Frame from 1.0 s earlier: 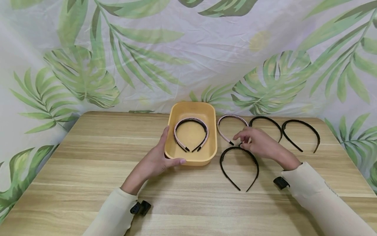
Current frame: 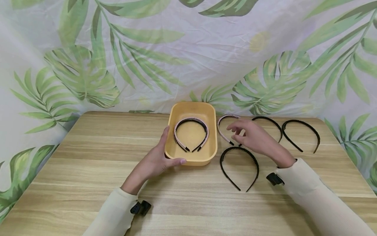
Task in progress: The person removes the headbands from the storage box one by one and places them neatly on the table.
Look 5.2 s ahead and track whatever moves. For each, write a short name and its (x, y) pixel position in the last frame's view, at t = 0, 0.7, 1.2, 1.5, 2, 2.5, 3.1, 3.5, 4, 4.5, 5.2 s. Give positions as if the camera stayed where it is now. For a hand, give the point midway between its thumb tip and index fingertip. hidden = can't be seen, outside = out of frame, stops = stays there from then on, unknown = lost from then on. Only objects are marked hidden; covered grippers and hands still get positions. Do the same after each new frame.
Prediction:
right hand: (223, 132) (204, 119) (196, 116) (191, 115) (188, 115) (187, 115) (187, 115) (186, 115) (187, 115) (187, 115) (190, 116)

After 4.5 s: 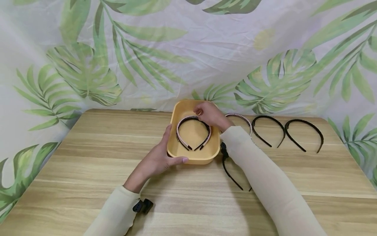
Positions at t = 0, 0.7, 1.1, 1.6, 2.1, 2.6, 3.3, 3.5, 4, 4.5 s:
pink toothed headband with black tips: (194, 132) (193, 132) (193, 132) (193, 131) (192, 131) (192, 132) (195, 129) (195, 128) (198, 128) (209, 131)
right hand: (190, 114) (192, 115) (191, 115) (190, 115) (190, 115) (189, 115) (191, 112) (191, 111) (194, 110) (204, 112)

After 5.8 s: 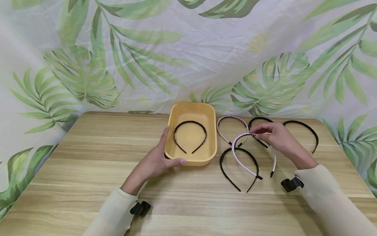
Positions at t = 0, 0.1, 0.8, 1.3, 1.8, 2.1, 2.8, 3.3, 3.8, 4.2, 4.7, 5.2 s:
pink toothed headband with black tips: (254, 154) (258, 156) (274, 165) (280, 168) stops
right hand: (244, 134) (247, 135) (261, 144) (267, 147) (269, 149) (268, 150) (269, 150) (269, 150) (268, 146) (263, 142) (253, 136) (238, 131)

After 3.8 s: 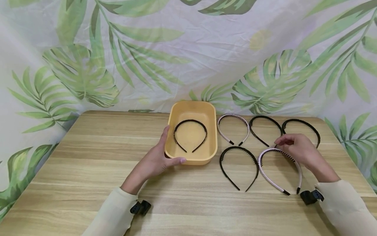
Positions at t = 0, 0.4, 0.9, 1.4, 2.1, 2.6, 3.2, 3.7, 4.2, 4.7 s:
right hand: (269, 145) (264, 141) (254, 135) (239, 130) (220, 122) (210, 120) (196, 120) (191, 118) (186, 117) (185, 118)

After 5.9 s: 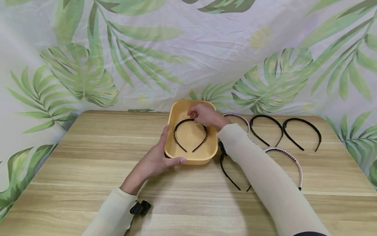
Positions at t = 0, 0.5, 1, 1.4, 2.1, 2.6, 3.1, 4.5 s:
black headband with blue pattern: (191, 134) (190, 136) (190, 138) (190, 138) (189, 135) (189, 133) (193, 127) (255, 142)
right hand: (186, 118) (186, 120) (186, 121) (186, 120) (185, 118) (185, 117) (188, 111) (241, 121)

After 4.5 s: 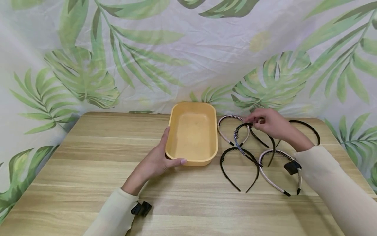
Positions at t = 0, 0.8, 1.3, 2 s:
black headband with blue pattern: (254, 143) (295, 160) (313, 170) (322, 176)
right hand: (241, 122) (277, 138) (295, 146) (302, 152)

